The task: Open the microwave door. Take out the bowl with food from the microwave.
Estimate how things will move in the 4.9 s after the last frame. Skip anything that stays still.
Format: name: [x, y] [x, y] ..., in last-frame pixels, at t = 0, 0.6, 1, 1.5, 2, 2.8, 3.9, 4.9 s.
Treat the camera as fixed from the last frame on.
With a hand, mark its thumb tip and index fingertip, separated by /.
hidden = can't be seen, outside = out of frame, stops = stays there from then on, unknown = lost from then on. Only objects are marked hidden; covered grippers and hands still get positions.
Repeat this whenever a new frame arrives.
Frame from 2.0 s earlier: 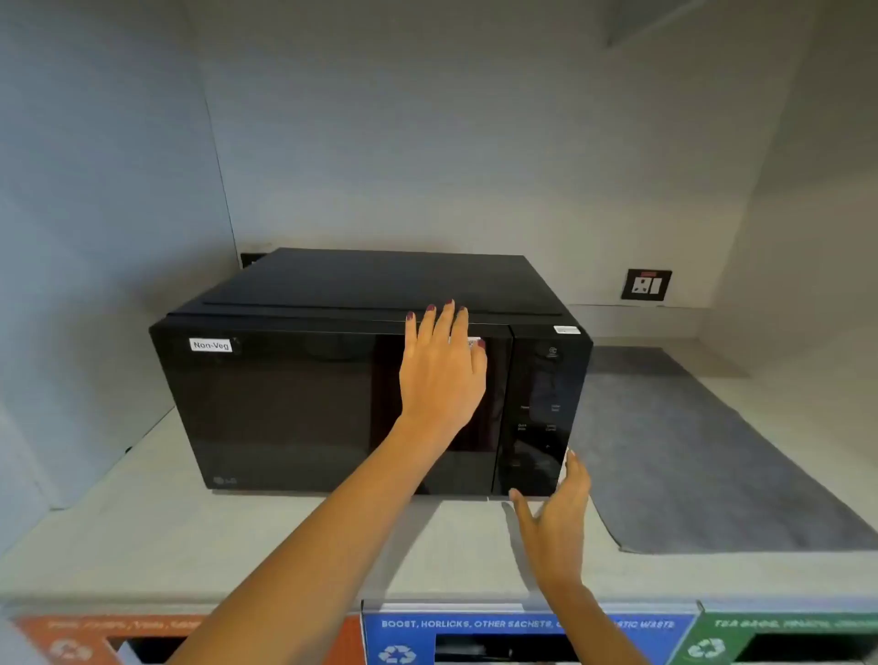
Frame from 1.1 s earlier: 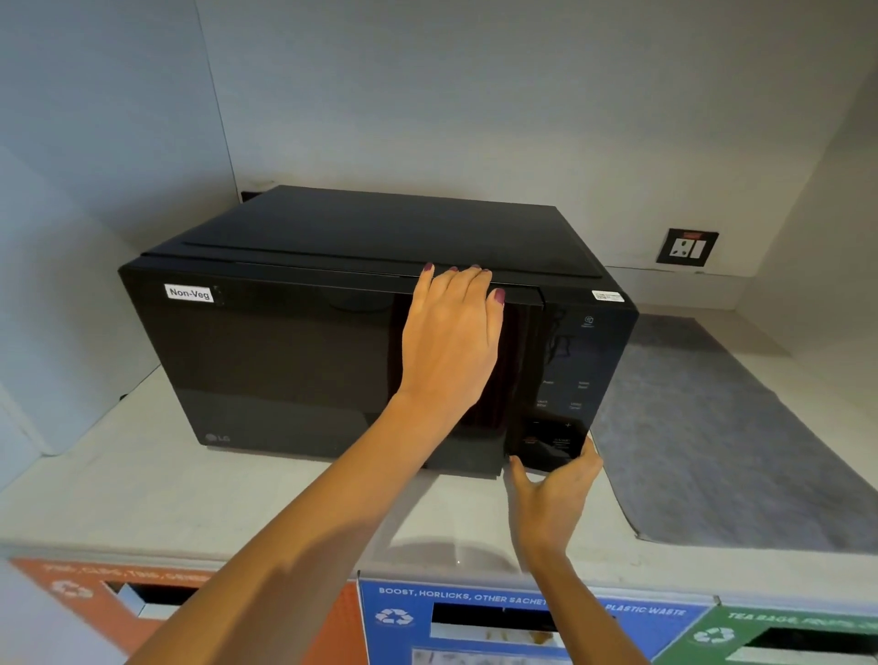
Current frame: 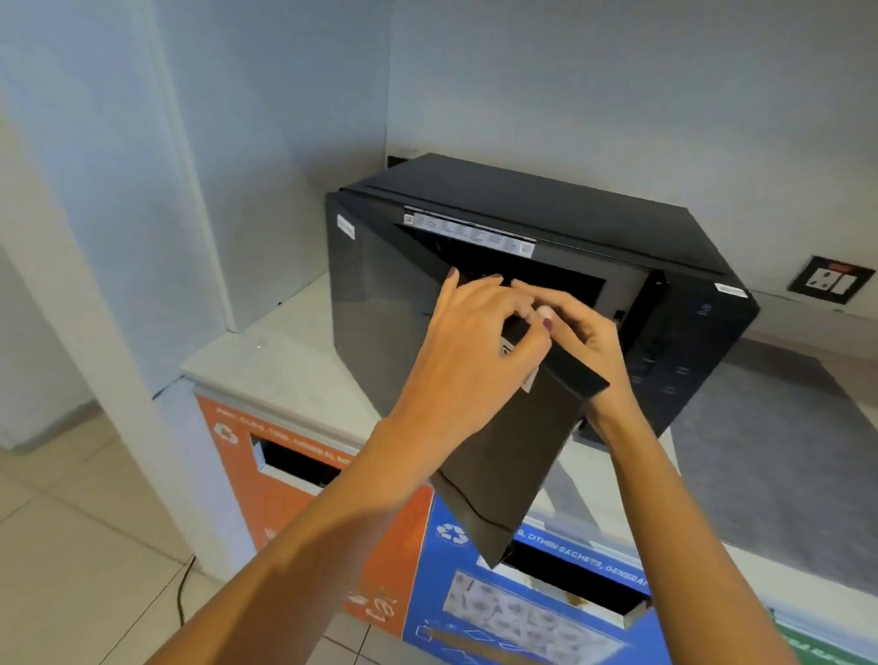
black microwave door: [439, 365] [314, 407] [260, 384] [239, 370] [269, 322] stops
glass bowl with food: hidden [485, 297] [485, 297] [485, 297] [485, 297] [485, 297] [487, 299] [565, 384]
left hand: [539, 315]/[537, 317] [310, 363]/[325, 328] [129, 309]/[157, 269] [171, 322]/[104, 235] [343, 344]/[308, 282] [472, 326]/[465, 286] [478, 320]/[477, 290] [540, 415]/[547, 373]
right hand: [539, 313]/[522, 288] [330, 286]/[298, 267] [257, 285]/[218, 248] [241, 300]/[198, 232] [399, 337]/[389, 306] [512, 330]/[532, 301] [487, 324]/[509, 292] [560, 433]/[598, 385]

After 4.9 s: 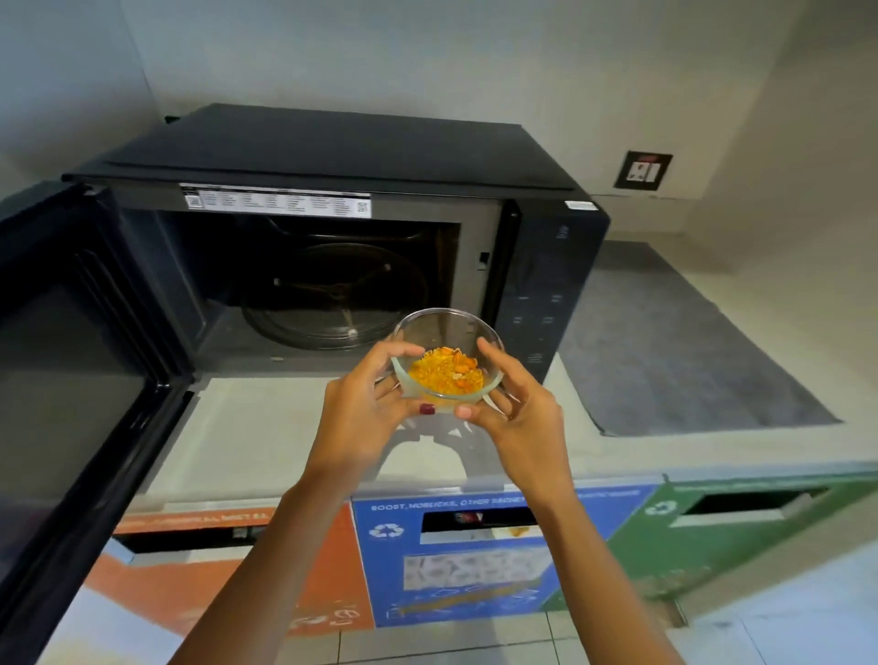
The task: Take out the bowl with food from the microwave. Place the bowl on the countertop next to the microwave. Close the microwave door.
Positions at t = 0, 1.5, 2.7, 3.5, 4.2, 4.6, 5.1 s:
black microwave door: [58, 391] [58, 391] [58, 391] [58, 391] [58, 391] [58, 391] [92, 466]
glass bowl with food: [446, 358] [659, 302] [651, 307] stops
left hand: [430, 397]/[423, 351] [653, 318]/[646, 301] [655, 306]/[654, 298] [473, 309]/[495, 295] outside outside outside
right hand: [456, 409]/[480, 344] [665, 326]/[683, 294] [696, 320]/[697, 304] [546, 327]/[538, 307] outside outside outside

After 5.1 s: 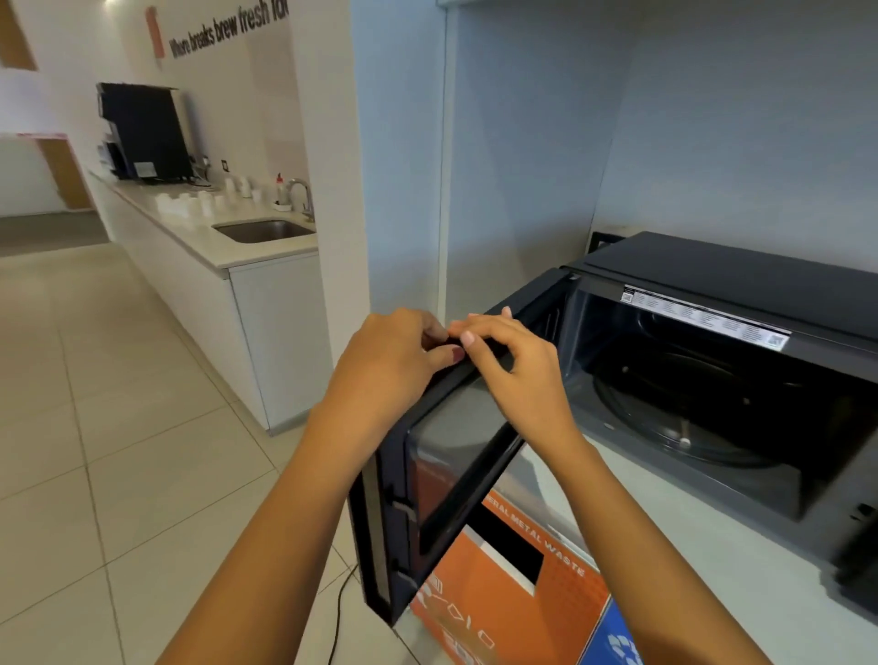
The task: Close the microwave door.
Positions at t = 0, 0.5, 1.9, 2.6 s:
black microwave door: [466, 428] [593, 458] [681, 390] [681, 388]
left hand: [462, 343]/[454, 337] [632, 378]/[605, 325] [782, 377]/[794, 313] [785, 363]/[785, 313]
right hand: [468, 331]/[452, 332] [611, 379]/[589, 350] [861, 387]/outside [876, 403]/outside

